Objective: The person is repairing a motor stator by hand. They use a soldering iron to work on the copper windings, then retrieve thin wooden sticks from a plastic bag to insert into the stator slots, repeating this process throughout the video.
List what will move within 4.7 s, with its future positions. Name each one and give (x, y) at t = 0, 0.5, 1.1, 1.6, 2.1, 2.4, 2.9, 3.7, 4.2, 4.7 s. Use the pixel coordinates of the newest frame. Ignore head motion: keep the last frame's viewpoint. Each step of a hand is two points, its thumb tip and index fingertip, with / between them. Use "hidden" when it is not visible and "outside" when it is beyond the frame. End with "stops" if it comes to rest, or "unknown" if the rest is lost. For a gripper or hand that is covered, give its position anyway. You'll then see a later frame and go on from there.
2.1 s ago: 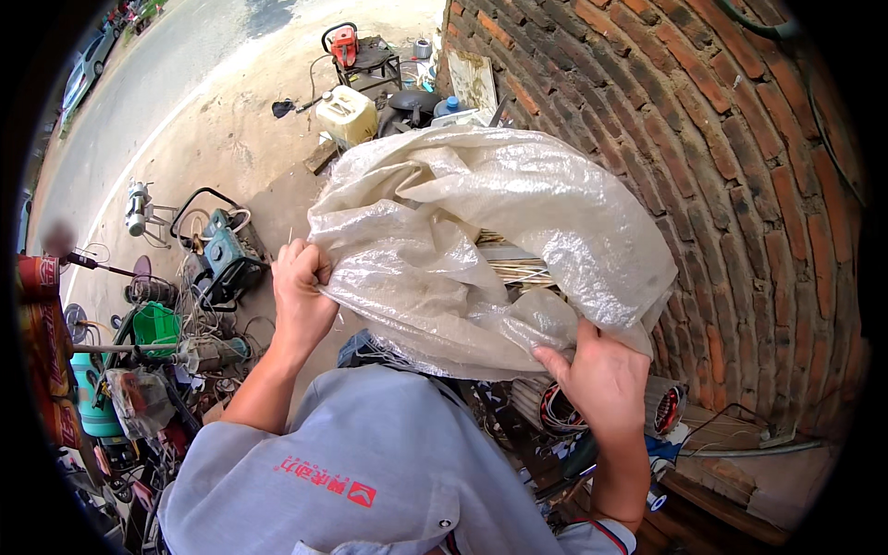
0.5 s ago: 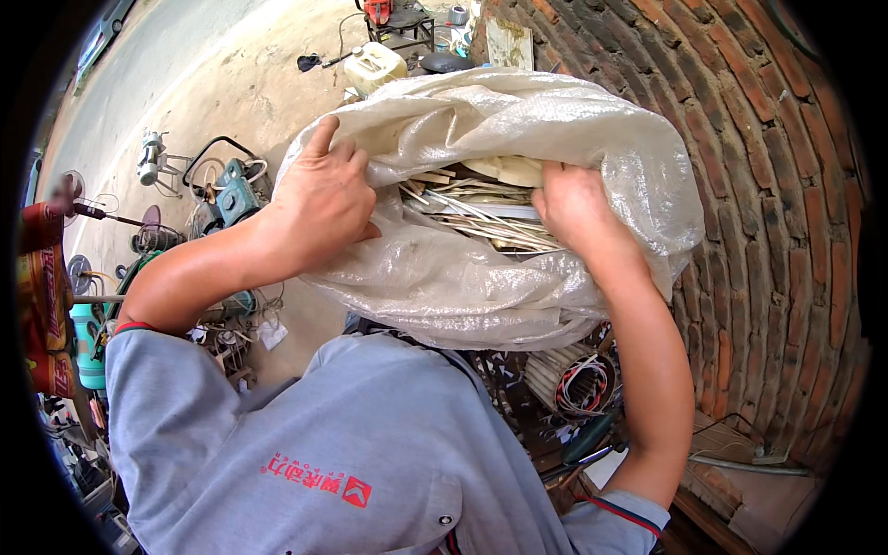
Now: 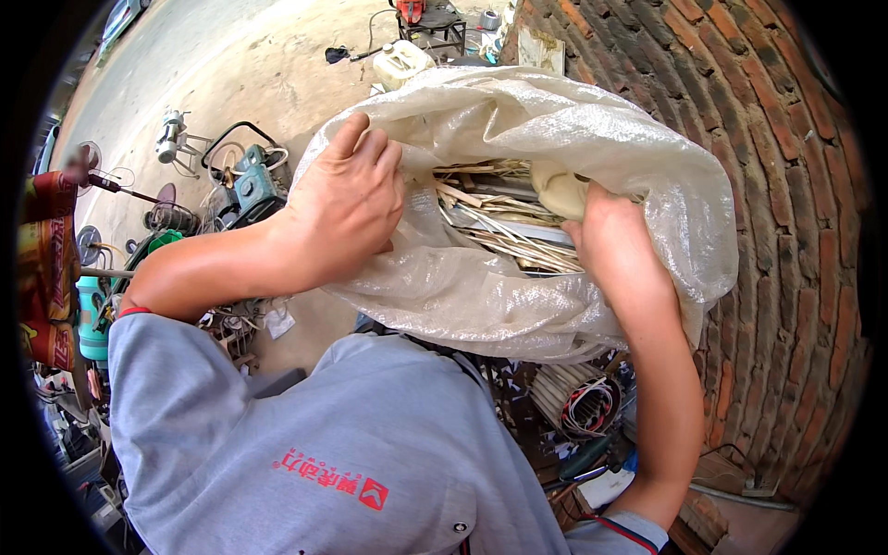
cream plastic impeller disc: (559, 187) (537, 183) stops
small green scrap: hidden hidden hidden hidden hidden hidden hidden (418, 214) (414, 206) (470, 202)
left hand: (371, 230)/(367, 179) (358, 236)/(355, 181) (413, 235)/(418, 196) (421, 275)/(433, 236) (416, 256)/(444, 218) (398, 245)/(431, 188) (361, 262)/(373, 229) (349, 259)/(359, 220) (353, 256)/(357, 219) (441, 222)/(457, 166)
right hand: (571, 218)/(587, 205) (466, 201)/(484, 202) (570, 231)/(572, 231) (543, 241)/(556, 234) (566, 237)/(575, 231) (555, 246)/(564, 240) (506, 232)/(502, 216) (438, 234)/(447, 228) (426, 219)/(436, 217) (473, 179)/(467, 196)

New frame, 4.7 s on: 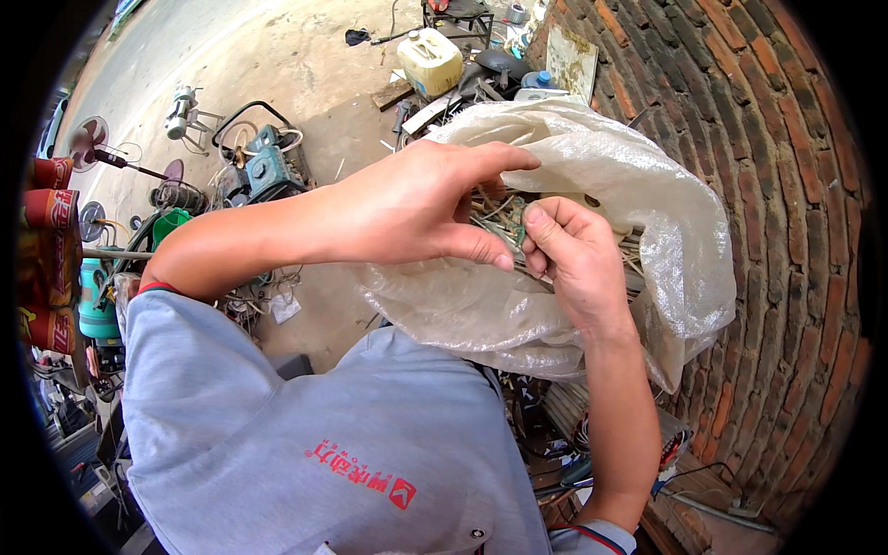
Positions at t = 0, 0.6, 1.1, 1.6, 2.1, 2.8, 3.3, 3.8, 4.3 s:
white woven plastic sack: (569, 243) (535, 242) (547, 233) (568, 230) (583, 246) (571, 231) (578, 237) (584, 227) (586, 229)
cream plastic impeller disc: (594, 203) (594, 203) (566, 199) hidden hidden (569, 210) (615, 291) (630, 275) (644, 261)
small green scrap: (524, 230) (298, 68) hidden hidden hidden hidden hidden hidden hidden
left hand: (494, 251)/(512, 189) (306, 88)/(303, 57) (458, 225)/(467, 193) (471, 248)/(488, 224) (519, 335)/(549, 335) (584, 157)/(589, 159) (590, 179)/(614, 179) (586, 158)/(608, 156) (584, 165)/(597, 153)
right hand: (527, 204)/(517, 221) (589, 233)/(585, 221) (547, 256)/(569, 191) (634, 198)/(650, 178) (634, 221)/(642, 210) (567, 262)/(581, 204) (634, 345)/(623, 303) unknown

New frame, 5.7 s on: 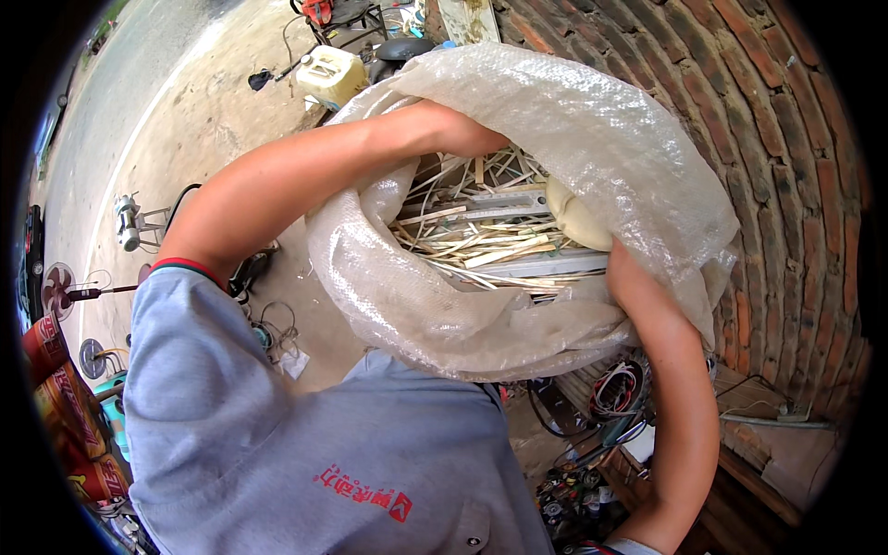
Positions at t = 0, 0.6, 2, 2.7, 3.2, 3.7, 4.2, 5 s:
white woven plastic sack: (520, 212) (521, 220) (526, 231) stops
short thin white stick-like sleeve: hidden hidden (529, 230) (602, 331) (636, 423) (632, 410) stops
left hand: (514, 132)/(528, 118) (520, 171)/(535, 157) (507, 233)/(507, 218) (479, 189)/(496, 155) (598, 414)/(603, 399) (605, 403)/(609, 393) (611, 412)/(613, 404) (616, 412)/(620, 403)
right hand: (557, 179)/(545, 142) (553, 182)/(542, 147) (546, 252)/(549, 247) (622, 341)/(613, 326) (642, 428)/(640, 418) (636, 414)/(639, 408) stops

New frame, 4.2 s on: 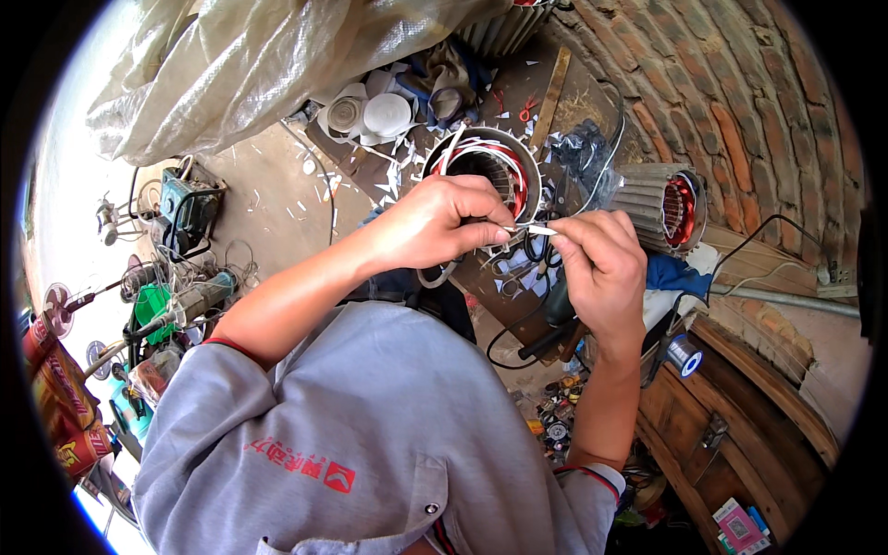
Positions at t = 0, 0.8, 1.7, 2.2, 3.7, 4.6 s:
short thin white stick-like sleeve: (544, 230) (539, 226) (533, 226) (534, 230) (526, 227) (519, 223)
right hand: (560, 237)/(560, 224) (563, 239)/(549, 215) (549, 231)/(537, 215) (542, 233)/(544, 226) (543, 228)/(553, 225) (527, 223)/(533, 220)

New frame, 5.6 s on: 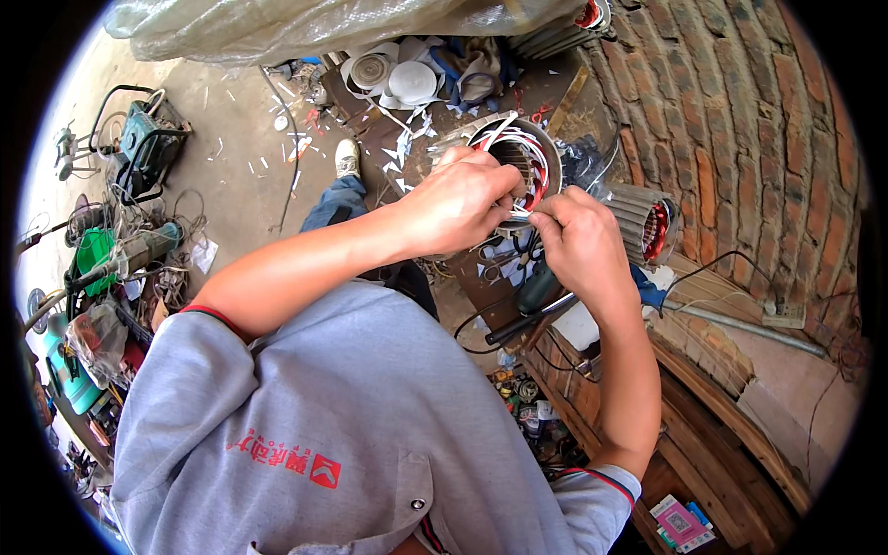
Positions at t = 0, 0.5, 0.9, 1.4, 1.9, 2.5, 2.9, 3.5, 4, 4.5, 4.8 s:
short thin white stick-like sleeve: (524, 212) (525, 211) (524, 213) (548, 216) (554, 213) (522, 212) (521, 213) (523, 214) (523, 213) (536, 219) (599, 229)
right hand: (538, 216)/(546, 216) (540, 209)/(543, 207) (536, 214)/(538, 208) (555, 224)/(560, 211) (556, 225)/(556, 200) (536, 215)/(539, 208) (536, 217)/(542, 213) (537, 224)/(540, 212) (537, 221)/(537, 215) (562, 224)/(562, 220) (602, 234)/(607, 224)

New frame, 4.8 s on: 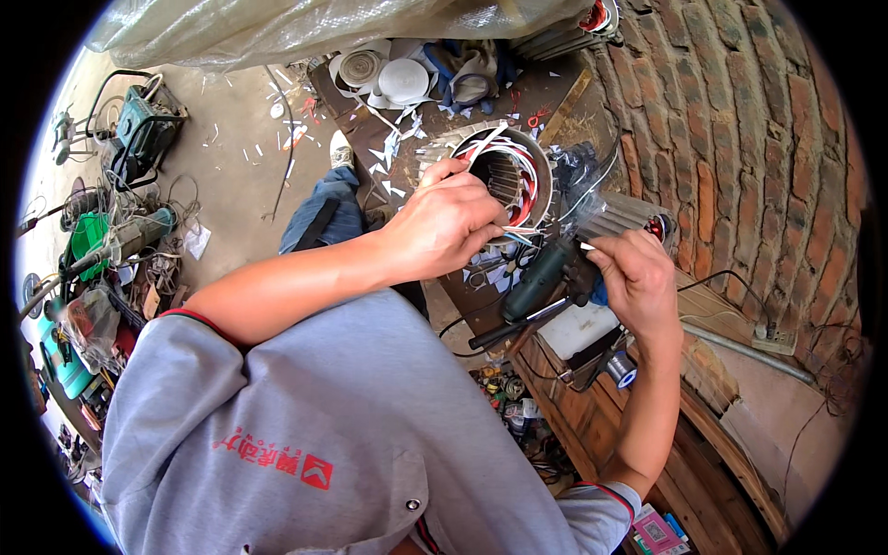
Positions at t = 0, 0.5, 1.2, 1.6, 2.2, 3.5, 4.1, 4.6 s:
short thin white stick-like sleeve: (588, 247) (548, 232) (537, 233) (537, 232) (535, 234) (539, 233) (554, 248) (556, 257)
left hand: (492, 234)/(499, 225) (491, 235)/(498, 227) (493, 233)/(499, 225) (513, 238)/(518, 226) stops
right hand: (591, 252)/(596, 243) (556, 239)/(557, 227) (544, 238)/(545, 226) (544, 237)/(545, 225) (540, 239)/(541, 232) (556, 236)/(556, 232) (543, 240)/(543, 222) (547, 241)/(544, 229)

